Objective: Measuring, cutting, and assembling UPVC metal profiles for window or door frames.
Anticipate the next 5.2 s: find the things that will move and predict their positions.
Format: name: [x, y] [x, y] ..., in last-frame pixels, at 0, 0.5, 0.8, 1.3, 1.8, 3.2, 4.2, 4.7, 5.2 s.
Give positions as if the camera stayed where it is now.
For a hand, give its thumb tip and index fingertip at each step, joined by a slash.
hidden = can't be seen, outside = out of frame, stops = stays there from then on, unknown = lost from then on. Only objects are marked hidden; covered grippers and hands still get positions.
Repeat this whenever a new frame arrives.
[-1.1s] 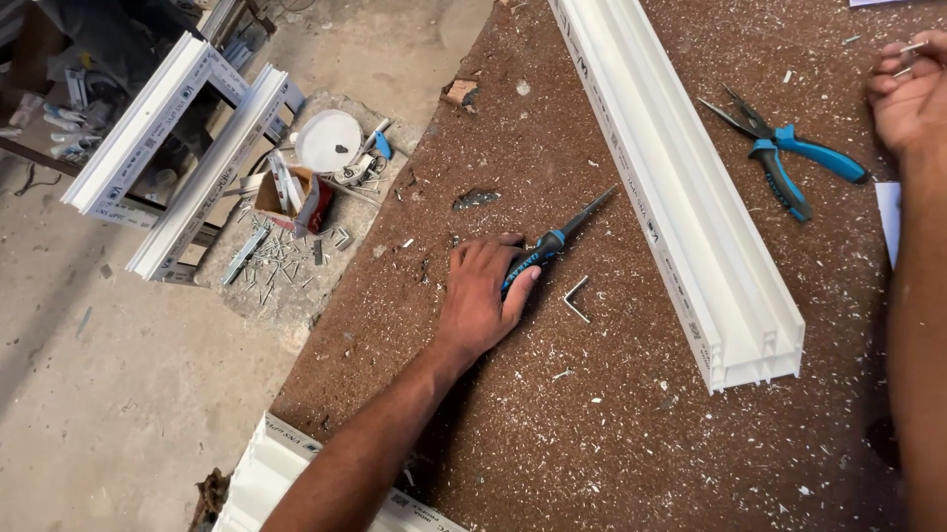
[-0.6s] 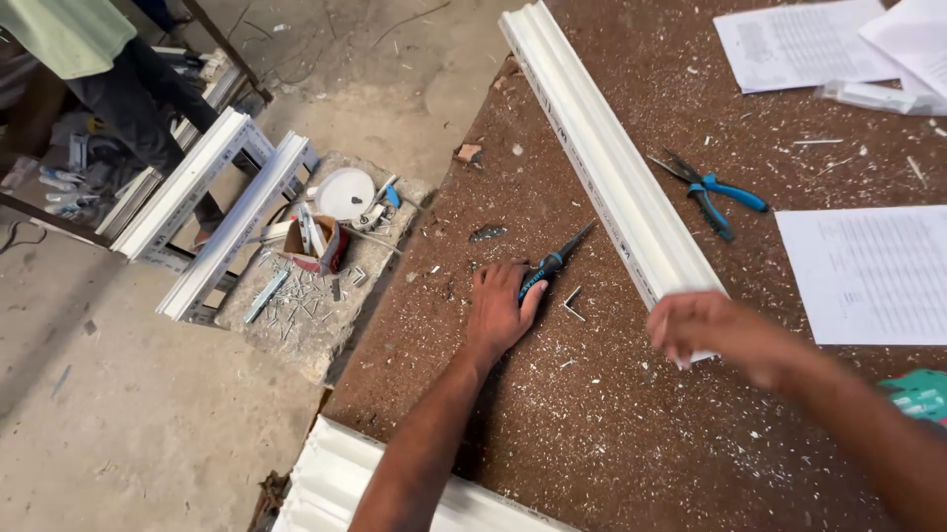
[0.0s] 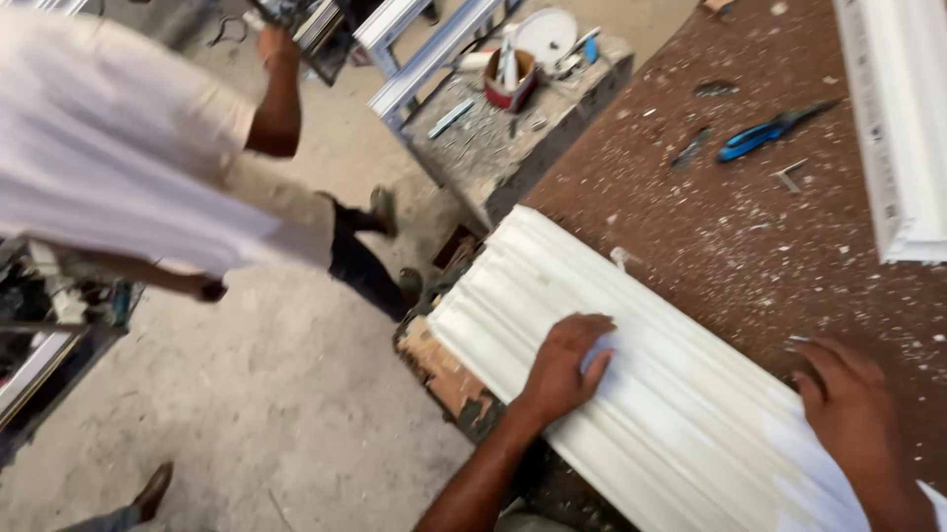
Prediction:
long white UPVC profile: [673, 402] [675, 368] [826, 505] [818, 514] [811, 509] [744, 437] [804, 492] [821, 509] outside
shorter white UPVC profile: [621, 440] [637, 417] [704, 493] [691, 500] [710, 513] [672, 485] stops
left hand: [610, 360]/[612, 331] [489, 305]/[467, 255] [494, 306]/[502, 263] [498, 321]/[505, 282] [514, 311]/[496, 262] [514, 236]/[516, 209] [511, 250]/[514, 224] [519, 246]/[521, 220] [588, 475]/[599, 457]
right hand: [797, 379]/[798, 354] [779, 505]/[810, 481] [744, 528]/[787, 490] outside/[801, 511] outside [799, 475]/[816, 474] outside outside outside

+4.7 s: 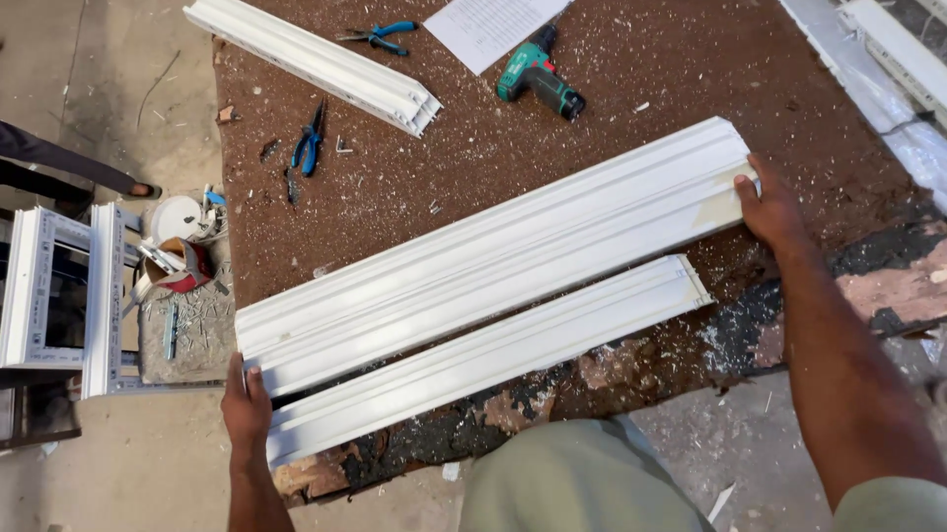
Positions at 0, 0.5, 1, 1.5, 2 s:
long white UPVC profile: [506, 284] [548, 281] stops
shorter white UPVC profile: [488, 362] [490, 362] [561, 339] [557, 339] [577, 331]
small metal corner bracket: hidden hidden hidden [823, 260] [760, 218]
left hand: [254, 366]/[237, 352] [430, 423]/[418, 406] [481, 405]/[481, 390] [500, 392]/[497, 379] [510, 400]/[505, 389]
right hand: [737, 177]/[756, 151] [614, 362]/[612, 330] [689, 329]/[685, 313] [810, 250]/[813, 240] [771, 204]/[763, 201]

